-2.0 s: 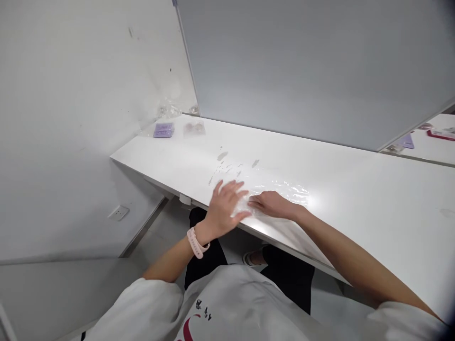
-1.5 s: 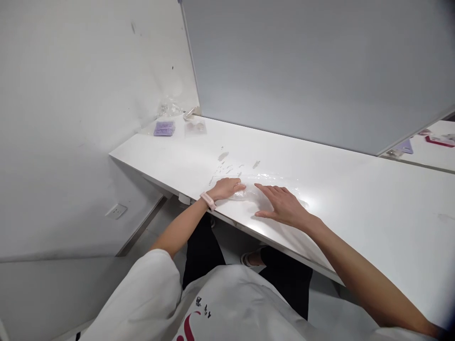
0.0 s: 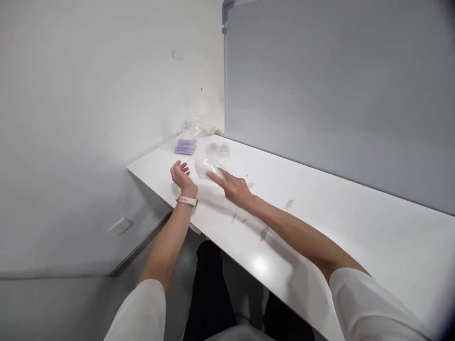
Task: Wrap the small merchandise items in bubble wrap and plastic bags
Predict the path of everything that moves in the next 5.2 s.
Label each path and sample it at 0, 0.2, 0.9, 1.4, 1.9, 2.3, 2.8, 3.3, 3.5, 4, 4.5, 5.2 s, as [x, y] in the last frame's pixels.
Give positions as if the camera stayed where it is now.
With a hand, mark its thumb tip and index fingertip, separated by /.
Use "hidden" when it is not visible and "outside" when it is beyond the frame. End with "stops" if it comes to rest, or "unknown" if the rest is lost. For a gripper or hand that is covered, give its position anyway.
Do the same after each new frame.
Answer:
clear plastic wrap sheet: [208, 169] [187, 152] [195, 124] stops
stack of purple packets: [186, 147] [186, 147] [185, 146] [196, 152] [220, 167] [294, 221] [310, 226] [309, 191] [311, 190] stops
large clear plastic wrap: [180, 145] [179, 145] [178, 144] [185, 146] [208, 161] [285, 204] [300, 213] [299, 183] [302, 182] stops
clear bubble wrap sheet: [213, 132] [213, 132] [208, 135] [211, 135] [240, 163] [325, 229] [339, 236] [417, 233] [435, 260] [356, 251] [357, 254] [386, 277]
left hand: [179, 166]/[182, 163] [174, 160]/[174, 157] [187, 153]/[181, 142] [199, 153]/[199, 148] [233, 175]/[225, 160] [314, 252]/[311, 217] [359, 286]/[331, 228] [352, 229]/[327, 194] [345, 225]/[328, 196] [396, 268]/[376, 249] [395, 269]/[369, 248] unknown
right hand: [225, 183]/[207, 176] [206, 159]/[189, 162] [211, 136]/[206, 126] [212, 139]/[211, 140] [237, 162]/[238, 162] [331, 240]/[329, 238] [349, 243]/[342, 234] outside/[442, 263] outside/[437, 270] [386, 264]/[364, 253] [397, 266]/[381, 249] outside

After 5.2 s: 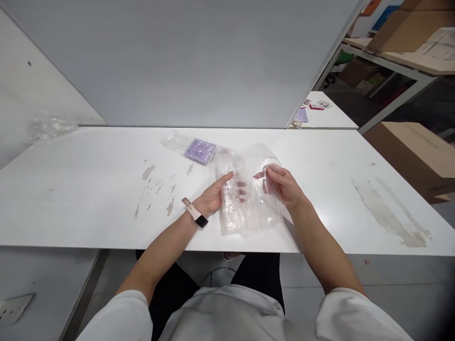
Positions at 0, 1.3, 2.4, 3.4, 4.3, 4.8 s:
clear bubble wrap sheet: [247, 189] [265, 185] hidden [261, 198] [271, 203] [258, 204]
packet of gold and pink badges: hidden [239, 186] [235, 196] [235, 194] [249, 184] [256, 193]
right hand: [267, 169]/[265, 174] [245, 194]/[243, 172] [233, 185]/[249, 161] [230, 199]/[234, 169] [251, 174]/[253, 167] [265, 182]/[265, 184]

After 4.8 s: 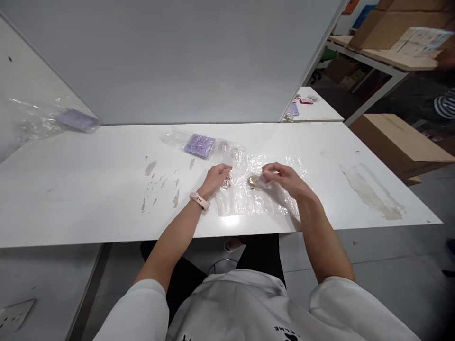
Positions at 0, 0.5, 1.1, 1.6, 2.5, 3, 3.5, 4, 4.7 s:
stack of purple packets: [200, 145] [200, 145] [200, 145] [200, 145] [200, 145] [199, 147] [198, 166] stops
large clear plastic wrap: [191, 142] [191, 142] [191, 142] [191, 142] [191, 142] [187, 143] [194, 159] stops
clear bubble wrap sheet: [262, 188] [266, 192] [262, 188] [234, 217] [69, 192] [73, 182] stops
packet of gold and pink badges: [257, 180] [254, 186] [297, 125] [291, 125] stops
clear plastic wrap sheet: [230, 152] [230, 152] [230, 152] [230, 152] [224, 154] [238, 165] [245, 174] [255, 176] [245, 159]
packet of gold and pink badges: [229, 151] [229, 151] [229, 151] [229, 151] [237, 160] [242, 167] [246, 174] [253, 177] [239, 166]
left hand: [229, 171]/[234, 169] [229, 172]/[234, 170] [230, 171]/[235, 171] [200, 180]/[199, 183] [117, 180]/[105, 173] [222, 157]/[215, 143] [225, 184]/[235, 166] [251, 175]/[246, 181] [232, 153]/[236, 159]
right hand: [265, 170]/[265, 172] [249, 197]/[245, 188] [310, 123]/[308, 123] [306, 155]/[306, 154] [212, 162]/[218, 145] [242, 171]/[237, 161] [250, 176]/[244, 169] [265, 178]/[257, 172] [269, 166]/[259, 160]

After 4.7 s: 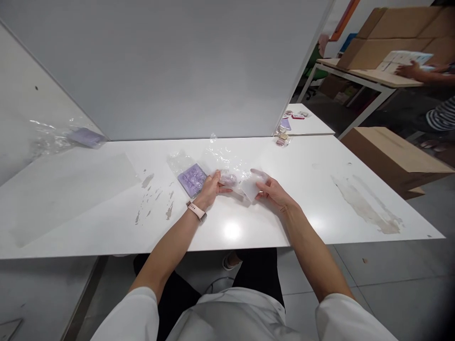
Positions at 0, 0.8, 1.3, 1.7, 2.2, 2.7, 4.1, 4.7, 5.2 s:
clear plastic wrap sheet: [235, 172] [247, 188] [258, 189] [253, 189] [277, 182] [266, 189] [274, 183] [263, 194] [256, 194]
packet of gold and pink badges: [230, 179] [244, 179] [242, 182] [245, 185] [246, 182] [244, 183] hidden [314, 165] [314, 165]
left hand: [223, 167]/[229, 173] [251, 172]/[249, 171] [240, 178]/[230, 166] [254, 183]/[245, 168] [253, 188]/[246, 167] [223, 183]/[225, 169] [225, 183]/[231, 175] [237, 180]/[242, 171] [287, 230]/[279, 191]
right hand: [258, 179]/[251, 173] [258, 174]/[247, 176] [277, 168]/[266, 172] [268, 171]/[250, 173] [298, 165]/[288, 163] [315, 175]/[320, 172] unknown

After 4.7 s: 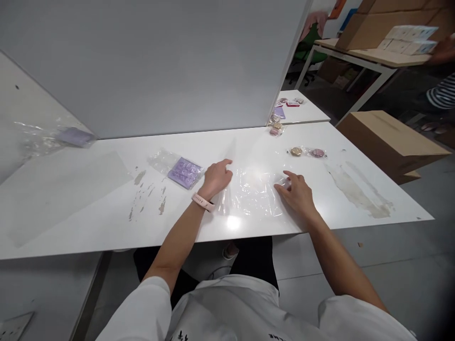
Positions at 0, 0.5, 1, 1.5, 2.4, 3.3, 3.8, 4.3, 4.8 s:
stack of purple packets: [185, 172] [185, 172] [185, 172] [183, 173] [219, 166] [239, 158] [214, 167] [215, 176] [211, 171]
large clear plastic wrap: [176, 168] [176, 168] [176, 168] [173, 169] [209, 150] [236, 164] [216, 180] [216, 187] [217, 185]
clear plastic wrap sheet: [252, 185] [245, 186] [184, 184] [50, 197] [75, 189] stops
left hand: [227, 173]/[233, 163] [277, 220]/[269, 182] [212, 211]/[227, 196] [90, 197]/[78, 184] [218, 166]/[220, 163] [221, 179]/[225, 182] [211, 171]/[207, 164] [210, 169]/[211, 168] [208, 170]/[206, 166]
right hand: [277, 184]/[282, 173] [268, 185]/[267, 175] [240, 211]/[235, 190] [176, 186]/[180, 167] [215, 171]/[215, 155] [232, 157]/[233, 151] [228, 162]/[226, 158] [232, 160]/[228, 156] [257, 154]/[255, 144]

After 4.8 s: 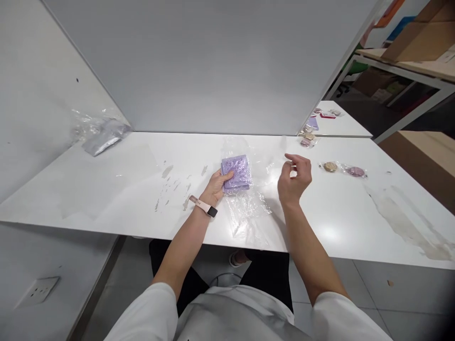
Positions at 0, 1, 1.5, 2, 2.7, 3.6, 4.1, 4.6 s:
stack of purple packets: [236, 173] [226, 178] [231, 177] [244, 174] [375, 171] [346, 152] [329, 131] [335, 140]
large clear plastic wrap: [250, 189] [256, 188] [256, 188] [256, 188] [221, 184] [180, 174] stops
packet of gold and pink badges: [307, 140] [307, 140] [307, 140] [307, 140] [307, 140] [307, 140] [310, 130] [314, 136]
packet of gold and pink badges: [343, 170] [343, 170] [343, 170] [343, 170] [343, 170] [329, 154] [317, 137] [322, 143]
left hand: [236, 172]/[233, 169] [212, 164]/[207, 158] [234, 182]/[225, 160] [251, 180]/[236, 152] [203, 180]/[205, 182] [320, 158]/[303, 138] [315, 146]/[307, 131] [248, 175]/[250, 163]
right hand: [294, 163]/[292, 152] [228, 196]/[225, 179] [231, 193]/[235, 174] [240, 184]/[241, 163] [362, 175]/[387, 154] [322, 159]/[351, 150] [326, 135]/[347, 129] [286, 161]/[285, 152]

